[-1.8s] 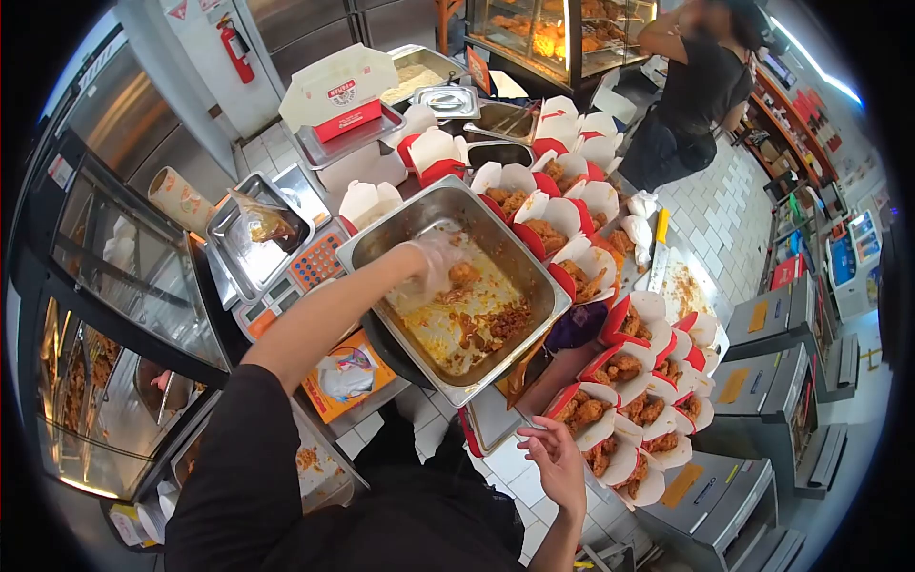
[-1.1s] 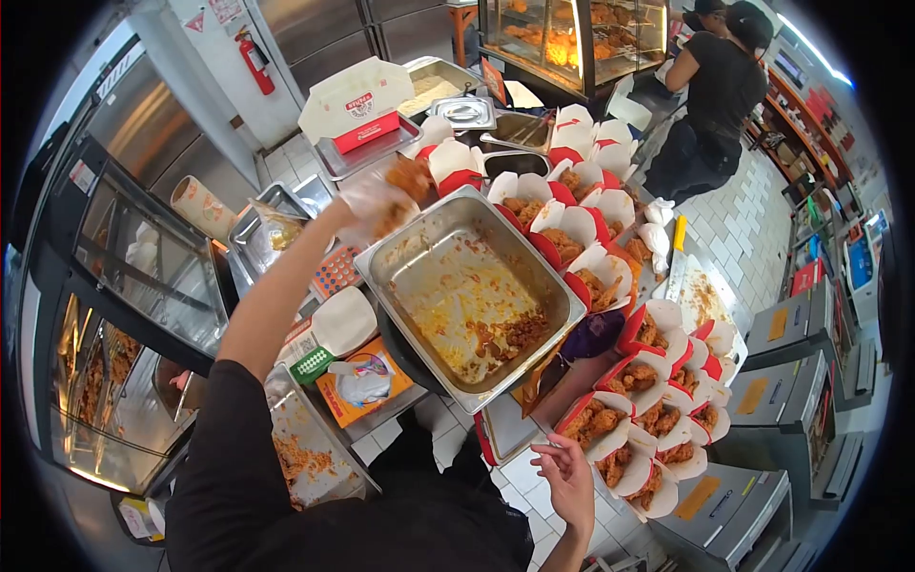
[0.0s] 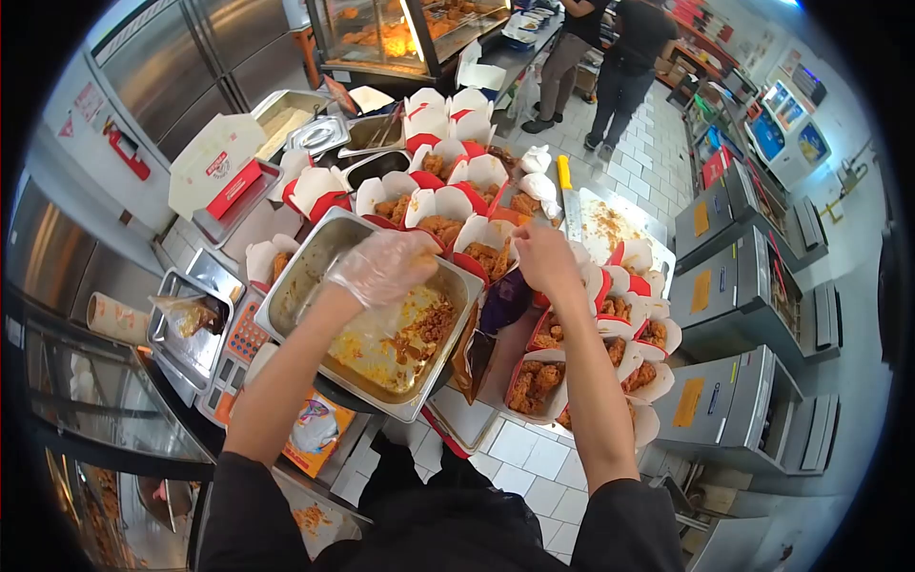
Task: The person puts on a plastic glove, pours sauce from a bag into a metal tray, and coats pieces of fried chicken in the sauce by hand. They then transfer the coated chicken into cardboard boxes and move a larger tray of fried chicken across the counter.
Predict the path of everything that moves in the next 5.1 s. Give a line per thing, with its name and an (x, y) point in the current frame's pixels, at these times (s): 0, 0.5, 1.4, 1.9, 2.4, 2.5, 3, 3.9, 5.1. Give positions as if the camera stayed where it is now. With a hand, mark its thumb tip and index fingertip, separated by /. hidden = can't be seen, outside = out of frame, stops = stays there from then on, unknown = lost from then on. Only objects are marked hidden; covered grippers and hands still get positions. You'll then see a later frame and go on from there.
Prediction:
clear plastic bag of brown sauce: (192, 313) (192, 313) (192, 313) (192, 313) (192, 316) (186, 312) (234, 313) (453, 331) (442, 258)
handful of fried chicken pieces: (489, 259) (490, 271) (371, 265) (365, 334) stops
left hand: (432, 268)/(436, 249) (495, 274)/(487, 266) (386, 268)/(378, 247) (210, 263)/(202, 246) (178, 299)/(175, 308) (170, 289)/(165, 299) (209, 280)/(197, 299) (389, 338)/(387, 317) (383, 257)/(380, 243)
right hand: (524, 236)/(526, 226) (573, 437)/(580, 423) (579, 449)/(587, 432) (561, 443)/(566, 421) (529, 441)/(533, 418) (518, 447)/(522, 423) (383, 372)/(358, 339) (477, 376)/(477, 357) (472, 303)/(474, 282)

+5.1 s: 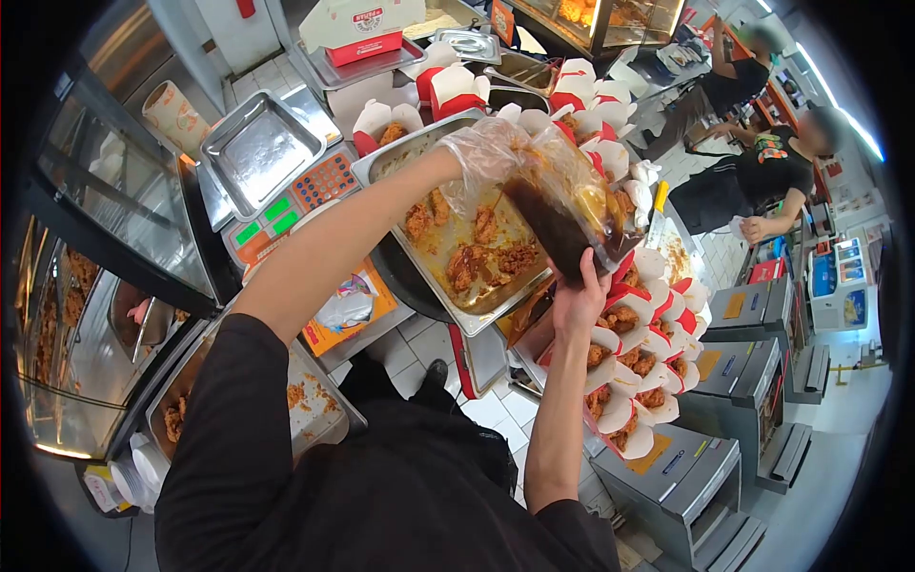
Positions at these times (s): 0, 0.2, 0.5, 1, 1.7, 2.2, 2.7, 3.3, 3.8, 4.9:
clear plastic bag of brown sauce: (566, 204) (555, 200) (511, 178) (510, 183) (270, 85) (223, 181) (223, 185) (223, 185) (224, 180) (246, 109)
handful of fried chicken pieces: (457, 239) (457, 239) (457, 239) (457, 239) (457, 239) (457, 239) (475, 248) (457, 232) stops
left hand: (532, 173)/(528, 160) (511, 161)/(511, 156) (455, 143)/(458, 142) (471, 136)/(475, 128) (254, 69)/(244, 59) (184, 155)/(178, 171) (463, 210)/(448, 188) (201, 223)/(213, 222) (194, 183)/(199, 185) (341, 124)/(342, 117)
right hand: (591, 253)/(595, 237) (578, 243)/(583, 228) (537, 223)/(540, 208) (527, 242)/(535, 220) (554, 380)/(567, 329) (547, 376)/(564, 329) (560, 399)/(574, 355) (544, 387)/(560, 348) (534, 398)/(548, 360) (504, 295)/(532, 283)

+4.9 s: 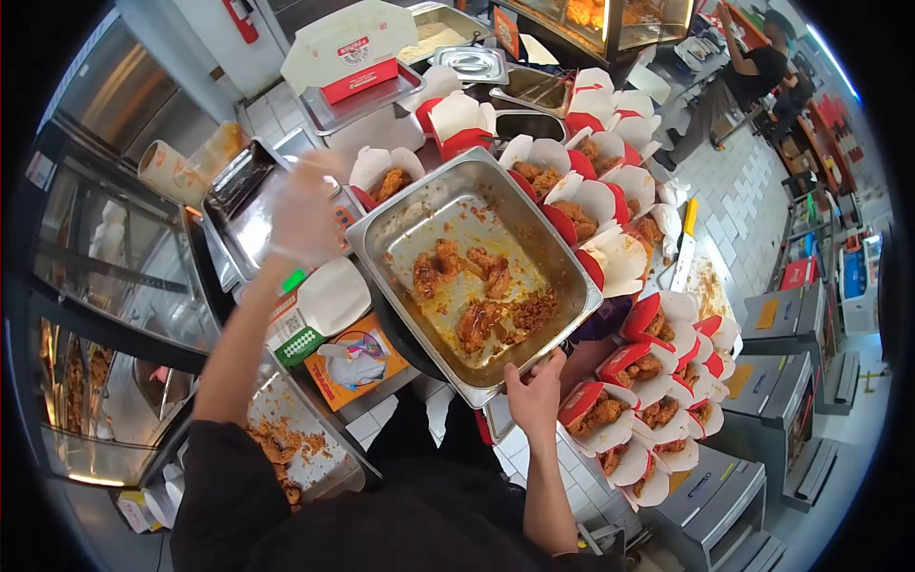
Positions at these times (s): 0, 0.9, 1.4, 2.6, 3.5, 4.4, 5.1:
handful of fried chicken pieces: (467, 286) (492, 279) (515, 275) (522, 283) (514, 274) (503, 257) (486, 272)
left hand: (329, 187)/(329, 177) (482, 319)/(488, 274) (482, 290)/(508, 247) (508, 305)/(532, 286) (510, 282)/(534, 251) (506, 268)/(522, 237) (467, 290)/(514, 278)

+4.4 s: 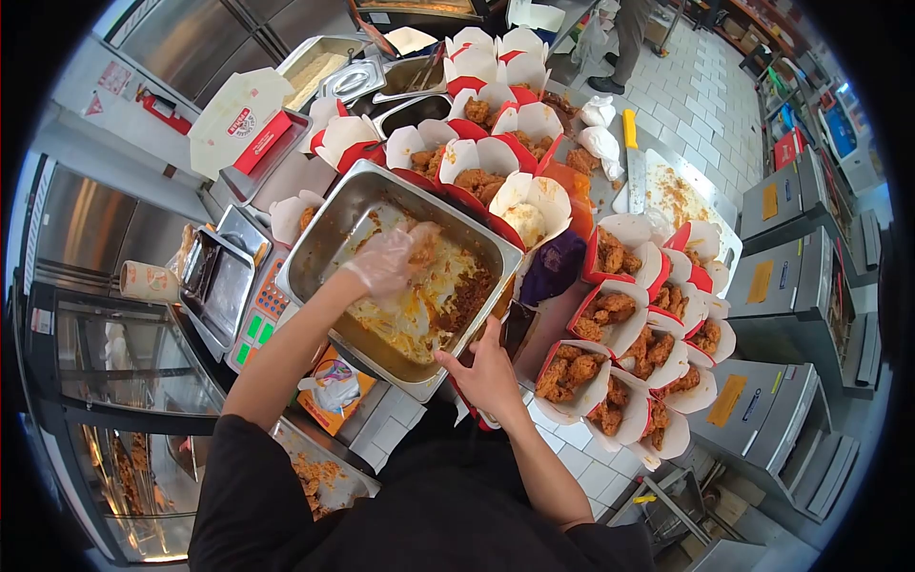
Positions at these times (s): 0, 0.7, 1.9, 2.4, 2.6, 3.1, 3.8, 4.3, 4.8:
handful of fried chicken pieces: (419, 250) (412, 270) (385, 260) (408, 297) (415, 291) (466, 170) (541, 222) (528, 225) (524, 220)
left hand: (416, 261)/(422, 226) (393, 293)/(432, 267) (388, 271)/(400, 236) (382, 301)/(417, 281) (389, 297)/(419, 272) (475, 208)/(486, 172) (531, 218)/(525, 212) (555, 196)/(555, 178) (502, 139)/(511, 143)
right hand: (442, 352)/(487, 315) (442, 354)/(486, 315) (444, 359)/(489, 321) (443, 358)/(483, 323) (444, 358)/(486, 321) (446, 357)/(486, 321) (451, 358)/(488, 321) (453, 361)/(487, 322) (585, 303)/(600, 271)

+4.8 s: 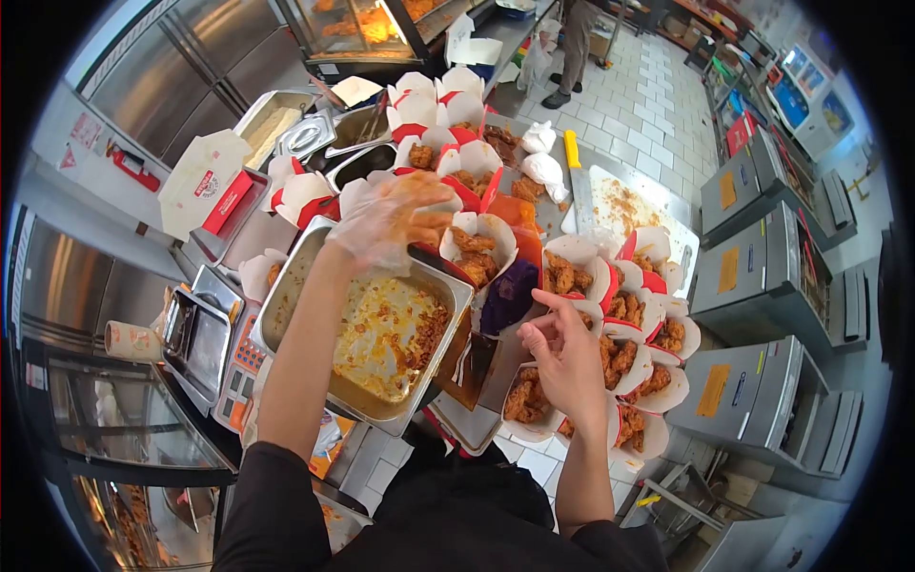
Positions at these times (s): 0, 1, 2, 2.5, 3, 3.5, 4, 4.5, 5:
handful of fried chicken pieces: (425, 230) (425, 230) (419, 229) (366, 316) (398, 352) stops
small bunch of fried chicken: hidden hidden hidden (424, 227) (418, 235) (383, 279) (353, 318) stops
left hand: (432, 189)/(444, 188) (391, 220)/(399, 202) (421, 237)/(432, 222) (352, 331)/(363, 300) (423, 240)/(426, 225) (437, 220)/(427, 215) (359, 216)/(353, 209) (299, 322)/(289, 299) (284, 362)/(251, 325)
right hand: (528, 327)/(539, 295) (478, 374)/(478, 345) (556, 419)/(569, 396) (534, 411)/(547, 386) (537, 405)/(550, 380) (561, 407)/(577, 381) (563, 428)/(578, 398) (516, 463)/(527, 432) (402, 466)/(395, 438)

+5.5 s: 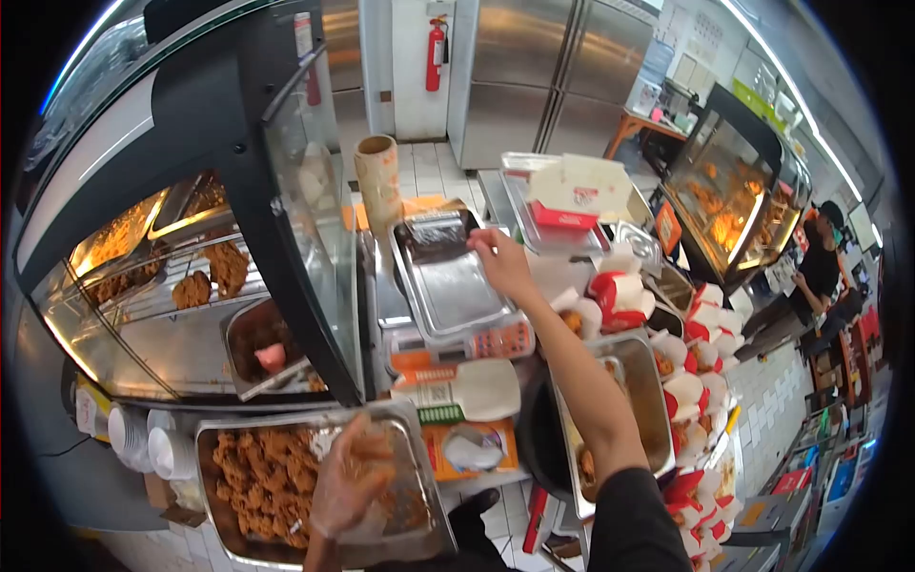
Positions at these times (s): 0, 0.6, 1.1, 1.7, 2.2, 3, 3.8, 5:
clear plastic bag of brown sauce: (433, 233) (437, 220) (444, 229) (687, 464) (691, 518) (671, 489) (662, 485) (669, 482)
left hand: (385, 476)/(361, 420) (325, 459)/(324, 429) (358, 456)/(342, 395) (713, 426)/(730, 424) (738, 490)/(743, 502) (668, 457)/(664, 452) (657, 448)/(655, 444) (670, 450)/(665, 443)
right hand: (479, 242)/(476, 235) (450, 188)/(457, 188) (472, 191)/(478, 189) (713, 509)/(748, 454) (695, 524)/(683, 490) (694, 514)/(696, 508) (695, 508)/(694, 502) (702, 509)/(700, 503)

